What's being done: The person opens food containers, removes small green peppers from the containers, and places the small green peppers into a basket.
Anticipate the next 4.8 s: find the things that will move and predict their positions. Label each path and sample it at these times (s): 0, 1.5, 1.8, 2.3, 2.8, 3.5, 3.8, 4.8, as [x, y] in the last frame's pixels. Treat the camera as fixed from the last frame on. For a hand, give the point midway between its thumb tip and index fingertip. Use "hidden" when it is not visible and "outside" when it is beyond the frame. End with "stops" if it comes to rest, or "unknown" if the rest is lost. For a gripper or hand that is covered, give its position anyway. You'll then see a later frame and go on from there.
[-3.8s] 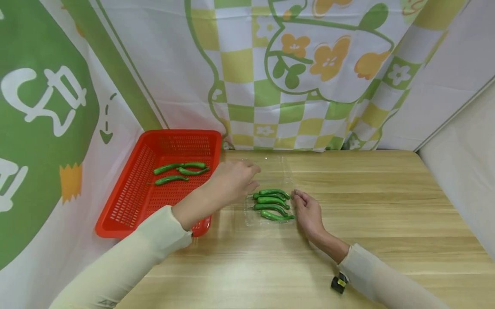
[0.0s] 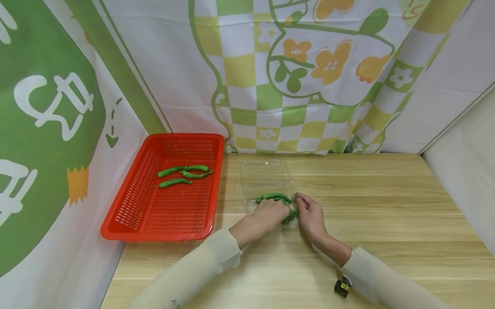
small green pepper: [287, 218] [285, 210] [283, 204] [271, 195] [252, 187] [224, 174] [214, 171] [192, 173]
left hand: [275, 215] [265, 211] [262, 210] [247, 201] [232, 190] [213, 178] [201, 175] [183, 179]

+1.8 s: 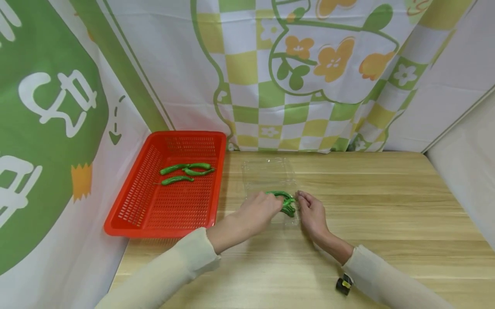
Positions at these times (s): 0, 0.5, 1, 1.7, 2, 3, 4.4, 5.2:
small green pepper: [285, 202] [273, 193] [254, 185] [226, 172] [217, 168] [195, 170] [200, 179] [202, 180]
left hand: [264, 207] [249, 199] [234, 188] [215, 176] [203, 172] [185, 177] [191, 182] [190, 177]

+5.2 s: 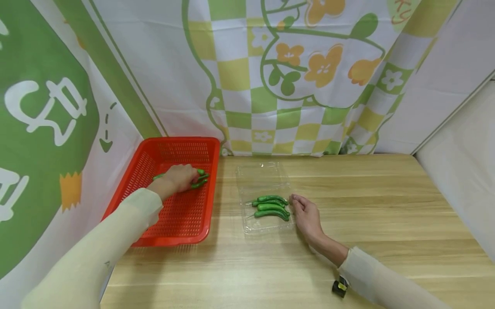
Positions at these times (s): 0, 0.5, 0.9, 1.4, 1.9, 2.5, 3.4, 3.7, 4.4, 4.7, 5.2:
left hand: [184, 183] [183, 180] [183, 180] [185, 178] [191, 165] [211, 162] [255, 179] [260, 188] [265, 205] [266, 209] [268, 212]

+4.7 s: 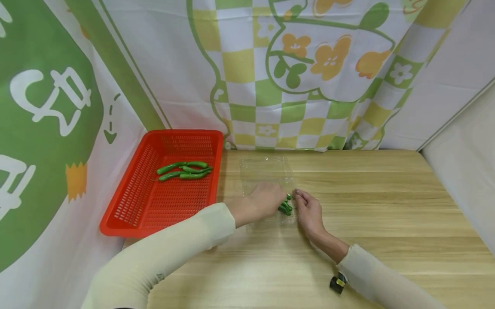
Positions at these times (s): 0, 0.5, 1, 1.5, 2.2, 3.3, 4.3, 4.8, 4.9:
small green pepper: [283, 210] [283, 210] [283, 210] [282, 211] [282, 210] hidden [277, 196] [264, 186] [259, 184]
left hand: [269, 203] [271, 207] [267, 208] [268, 209] [266, 209] [269, 205] [259, 203] [244, 194] [240, 191]

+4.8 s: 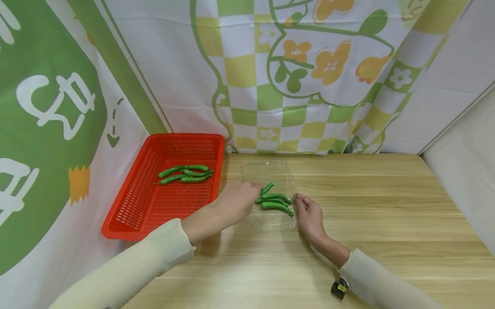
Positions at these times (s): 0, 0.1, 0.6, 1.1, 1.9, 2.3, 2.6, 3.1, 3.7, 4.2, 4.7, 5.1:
small green pepper: [265, 190] [260, 187] [231, 173] [213, 168] [195, 170] [190, 178] [186, 181] [184, 187] [185, 186] [184, 186] [179, 193] [174, 190]
left hand: [245, 197] [241, 194] [216, 179] [199, 173] [183, 175] [177, 182] [172, 181] [171, 186] [173, 188] [173, 187] [173, 189] [173, 184]

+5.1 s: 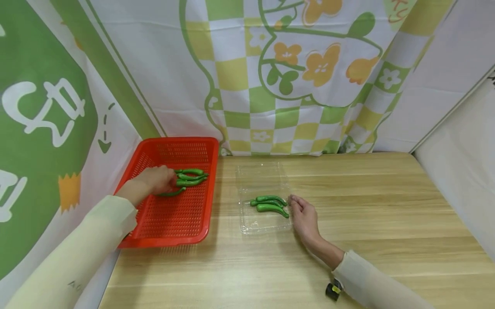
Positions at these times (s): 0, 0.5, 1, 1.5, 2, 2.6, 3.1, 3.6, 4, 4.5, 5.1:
small green pepper: [271, 197] [271, 197] [271, 197] [271, 197] [271, 197] [271, 197] [271, 197] [279, 211] [279, 214] [280, 215] [283, 209]
left hand: [167, 189] [176, 181] [194, 177] [228, 174] [250, 181] [261, 194] [266, 203] [264, 205] [269, 209] stops

